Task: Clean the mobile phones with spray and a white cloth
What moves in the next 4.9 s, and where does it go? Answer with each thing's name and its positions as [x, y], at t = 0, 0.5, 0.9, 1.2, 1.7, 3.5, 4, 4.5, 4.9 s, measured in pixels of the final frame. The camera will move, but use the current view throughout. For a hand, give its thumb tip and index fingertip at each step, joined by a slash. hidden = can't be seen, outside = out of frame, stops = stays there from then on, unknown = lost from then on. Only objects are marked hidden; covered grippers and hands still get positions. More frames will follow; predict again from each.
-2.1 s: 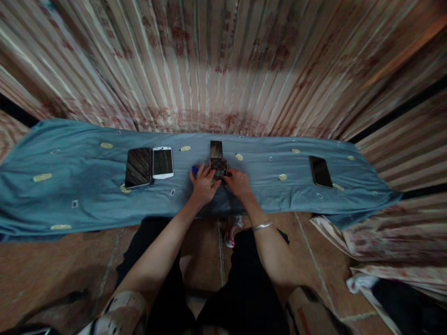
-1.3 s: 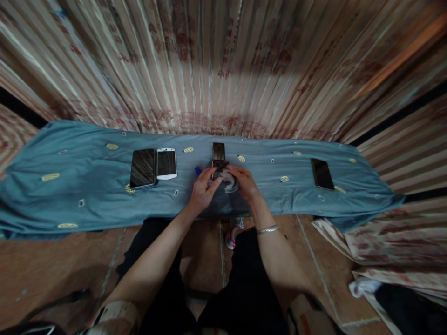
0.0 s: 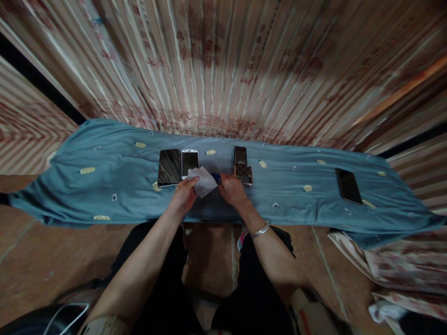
white cloth: [203, 181] [200, 179] [201, 181] [201, 184] [200, 184] [208, 178] [207, 179] [206, 180] [213, 174]
clear spray bottle with blue cap: [219, 180] [225, 186] [217, 182] [214, 186] [214, 186] [222, 196] stops
large black smartphone with silver edge: [170, 167] [170, 167] [170, 167] [170, 167] [170, 167] [170, 166] [168, 167] [167, 167] [194, 174]
left hand: [201, 178]/[199, 175] [199, 176]/[199, 174] [198, 177]/[202, 175] [204, 182]/[204, 178] [204, 183]/[204, 180] [185, 182]/[162, 162] [181, 180]/[162, 162] [178, 183]/[157, 164] [198, 195]/[182, 169]
right hand: [222, 184]/[221, 180] [220, 174]/[212, 172] [212, 188]/[209, 165] [213, 190]/[204, 172] [213, 192]/[204, 176] [207, 171]/[207, 177] [206, 170]/[207, 178] [205, 172]/[207, 179] [211, 163]/[215, 175]

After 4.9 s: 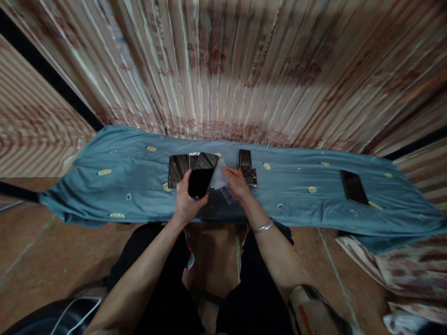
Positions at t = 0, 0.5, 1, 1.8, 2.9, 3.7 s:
white cloth: [219, 175] [228, 181] [233, 181] [228, 169] [209, 169] [215, 166]
large black smartphone with silver edge: [202, 175] [213, 180] [217, 181] [211, 184] [212, 194] [212, 185]
left hand: [206, 195]/[190, 170] [217, 202]/[203, 174] [199, 179]/[206, 181] [196, 182]/[217, 185] [207, 187]/[214, 182] [201, 182]/[216, 182]
right hand: [218, 164]/[221, 175] [224, 166]/[227, 175] [227, 165]/[231, 174] [232, 161]/[226, 166] [212, 181]/[201, 171] [224, 179]/[215, 160]

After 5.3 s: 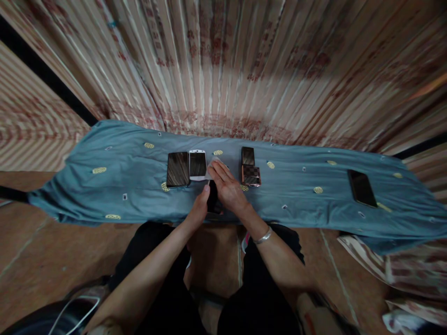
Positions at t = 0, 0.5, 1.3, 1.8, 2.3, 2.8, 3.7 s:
white cloth: [212, 167] [218, 164] [220, 166] [214, 171] [214, 171] [215, 184] [215, 193]
large black smartphone with silver edge: [213, 192] [215, 185] [210, 179] [205, 176] [204, 175] [199, 172] [196, 169]
left hand: [210, 183]/[219, 182] [205, 182]/[220, 184] [198, 180]/[213, 175] [195, 178]/[208, 173] [194, 177]/[209, 170] [189, 171]/[203, 165] [185, 169]/[203, 165]
right hand: [215, 180]/[205, 168] [226, 177]/[217, 157] [222, 175]/[217, 165] [215, 181]/[209, 170] [216, 181]/[209, 171] [215, 183]/[212, 189] [214, 186]/[213, 182]

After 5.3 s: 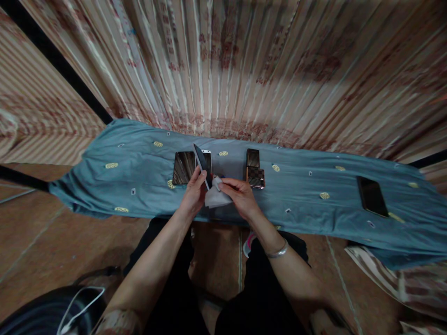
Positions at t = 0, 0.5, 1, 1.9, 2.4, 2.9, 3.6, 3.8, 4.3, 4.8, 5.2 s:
white cloth: [217, 194] [236, 167] [223, 167] [211, 187] [208, 192] [205, 193] [224, 189] [238, 181] [219, 175] [219, 170] [216, 172]
large black smartphone with silver edge: [202, 167] [224, 181] [224, 191] [216, 179] [213, 172] [212, 173] [206, 174] [209, 177] [220, 183] [218, 188] [218, 187]
left hand: [208, 170]/[205, 164] [222, 180]/[229, 184] [222, 183]/[228, 184] unknown
right hand: [217, 185]/[213, 182] [239, 168]/[233, 158] [229, 177]/[218, 166] [213, 192]/[202, 192] [211, 199]/[201, 202] [211, 200]/[200, 204] [231, 193]/[221, 195] [247, 182]/[237, 176] [229, 184]/[219, 175] [219, 186]/[214, 172] [223, 187]/[211, 174]

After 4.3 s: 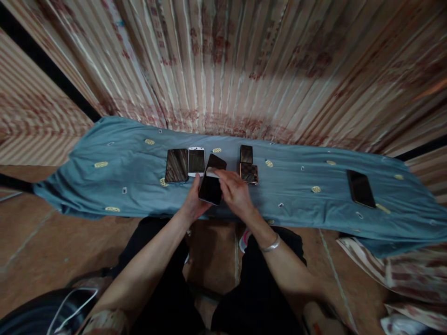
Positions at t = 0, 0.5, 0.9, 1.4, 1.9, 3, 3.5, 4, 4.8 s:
white cloth: [212, 172] [211, 167] [209, 169] [213, 162] [224, 155] [245, 150] [228, 148] [221, 146] [226, 154]
large black smartphone with silver edge: [213, 180] [211, 185] [211, 184] [215, 185] [220, 183] [233, 168] [217, 169] [216, 176] [216, 170]
left hand: [199, 174]/[216, 174] [203, 175]/[216, 171] [204, 174]/[215, 170] [211, 177]/[222, 175] [219, 178]/[225, 189] [232, 166]/[238, 177] [216, 170]/[225, 176] [218, 172]/[221, 178] [213, 164]/[222, 167]
right hand: [221, 180]/[211, 172] [212, 183]/[206, 169] [215, 184]/[204, 171] [221, 176]/[210, 162] [230, 166]/[221, 154] [246, 160]/[242, 151] [230, 158]/[225, 143] [226, 165]/[215, 148] [228, 171]/[221, 153]

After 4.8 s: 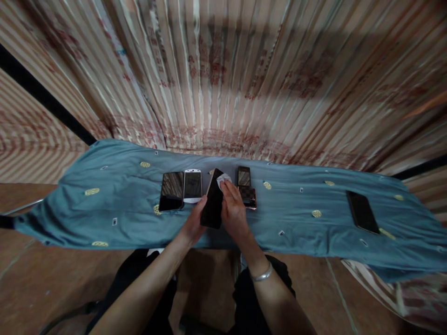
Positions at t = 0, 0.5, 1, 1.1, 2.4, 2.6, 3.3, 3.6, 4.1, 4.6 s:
white cloth: [223, 181] [223, 179] [218, 180] [215, 181] [211, 185] [218, 181] [218, 183] [222, 181] [219, 183] [214, 186]
large black smartphone with silver edge: [214, 199] [215, 203] [212, 204] [211, 203] [210, 201] [212, 203] [209, 196] [210, 196] [209, 195] [206, 194]
left hand: [210, 194]/[220, 195] [212, 197]/[222, 200] [205, 195]/[222, 196] [204, 194]/[221, 194] [201, 190]/[216, 188] [206, 193]/[221, 192] [200, 192]/[215, 189] [202, 192]/[216, 189] [200, 191]/[214, 187] [195, 186]/[210, 183]
right hand: [226, 198]/[219, 180] [226, 199]/[218, 179] [222, 202]/[212, 182] [219, 203]/[210, 184] [216, 205]/[206, 188] [222, 200]/[213, 182] [223, 200]/[214, 183] [226, 199]/[217, 181] [223, 201]/[214, 183] [220, 203]/[209, 187]

